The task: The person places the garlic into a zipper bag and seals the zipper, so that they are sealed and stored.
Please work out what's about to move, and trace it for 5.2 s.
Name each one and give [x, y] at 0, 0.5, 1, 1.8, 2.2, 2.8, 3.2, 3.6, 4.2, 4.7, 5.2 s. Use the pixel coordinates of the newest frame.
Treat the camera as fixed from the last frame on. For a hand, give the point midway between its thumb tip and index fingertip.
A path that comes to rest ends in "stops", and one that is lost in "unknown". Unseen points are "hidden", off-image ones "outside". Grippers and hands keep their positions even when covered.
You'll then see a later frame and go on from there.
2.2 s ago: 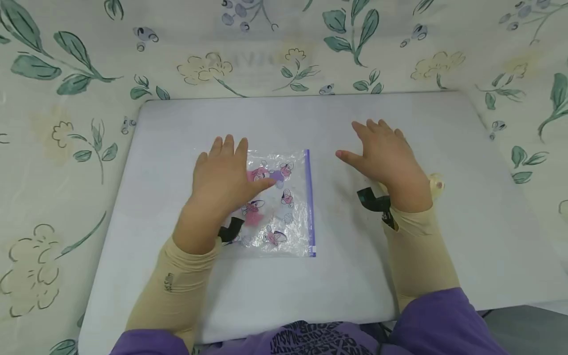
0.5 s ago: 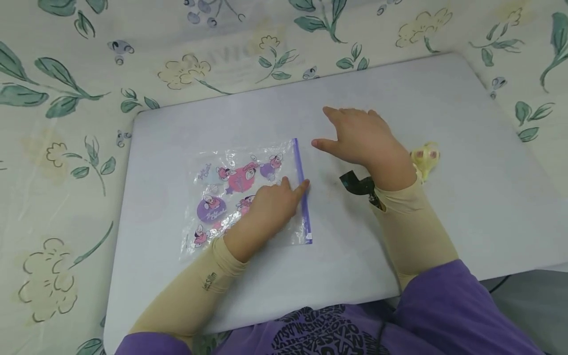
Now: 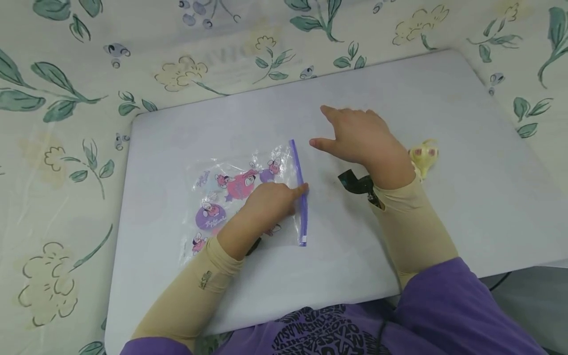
clear printed zipper bag with purple seal: [247, 200] [244, 201] [242, 200] [243, 194] [243, 190] [233, 185] [227, 179] [237, 179] stops
left hand: [287, 198] [282, 195] [270, 187] [253, 171] [260, 179] [255, 174] stops
right hand: [302, 128] [296, 142] [280, 185] [286, 195] [288, 194] [341, 121] [358, 121] unknown

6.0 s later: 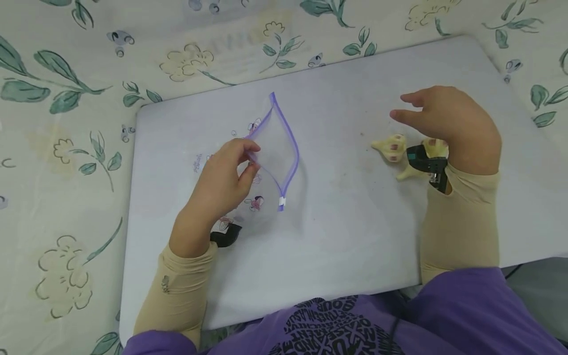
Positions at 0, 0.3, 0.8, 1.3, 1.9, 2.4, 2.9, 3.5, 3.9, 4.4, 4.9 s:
clear printed zipper bag with purple seal: [245, 174] [234, 169] [247, 171] [253, 171] [253, 172] [251, 171] stops
garlic bulb with purple spots: [392, 148] [392, 148] [392, 148] [392, 148] [396, 147] [394, 148] [392, 148] [391, 147] [390, 146] [391, 141] [386, 137]
left hand: [243, 159] [224, 153] [241, 157] [245, 156] [246, 158] stops
right hand: [380, 108] [379, 107] [381, 107] [380, 124] [381, 140] [372, 144] [371, 146] [369, 146] [368, 144] [370, 140] [366, 137]

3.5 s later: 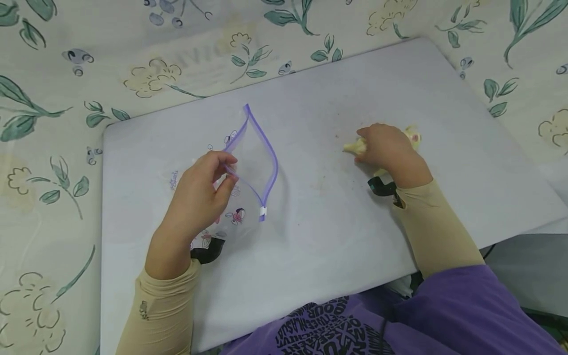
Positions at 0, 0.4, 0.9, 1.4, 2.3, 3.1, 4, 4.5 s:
garlic bulb with purple spots: [364, 147] [362, 146] [363, 141] [357, 138] [342, 134] [321, 138] [300, 147] [285, 156]
left hand: [220, 171] [221, 171] [219, 170] [220, 171] [219, 172] [220, 175] [229, 177] [231, 178]
right hand: [343, 147] [342, 145] [343, 142] [338, 139] [321, 135] [299, 140] [277, 146] [266, 160]

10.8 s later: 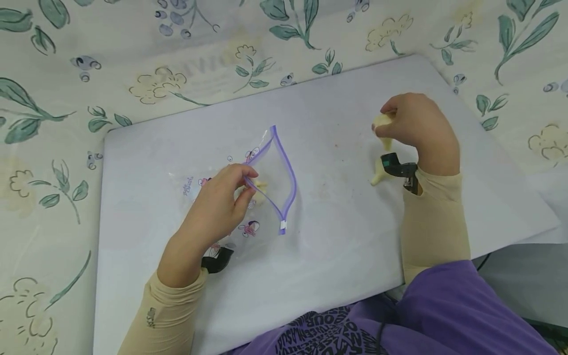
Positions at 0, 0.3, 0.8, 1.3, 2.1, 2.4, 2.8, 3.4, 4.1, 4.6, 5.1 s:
garlic bulb with purple spots: [384, 126] [379, 126] [354, 132] [341, 137] [318, 143] [314, 145] [309, 149] [290, 164] [278, 177] [277, 186] [275, 181]
right hand: [363, 122] [357, 123] [336, 131] [322, 137] [298, 145] [294, 148] [289, 151] [271, 166] [260, 180] [275, 159] [301, 136]

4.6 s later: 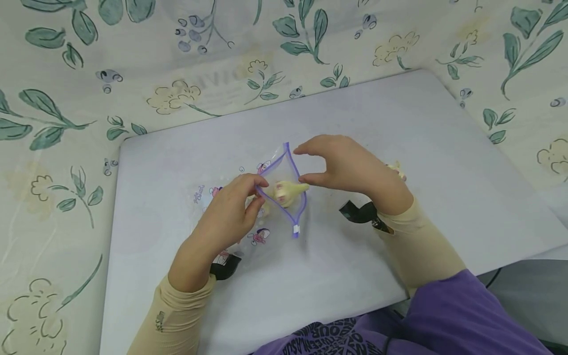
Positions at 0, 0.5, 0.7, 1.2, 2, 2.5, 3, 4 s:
garlic bulb with purple spots: [287, 193] [284, 189] [278, 184] hidden hidden hidden hidden hidden
garlic bulb with purple spots: [395, 174] [395, 174] [395, 174] [395, 174] [395, 174] [392, 177] [386, 175] [376, 168]
left hand: [252, 193] [246, 190] [234, 187] [224, 183] [237, 186] stops
right hand: [285, 168] [310, 146] [316, 139] [318, 138] [368, 150] [364, 157] [368, 167] [359, 163]

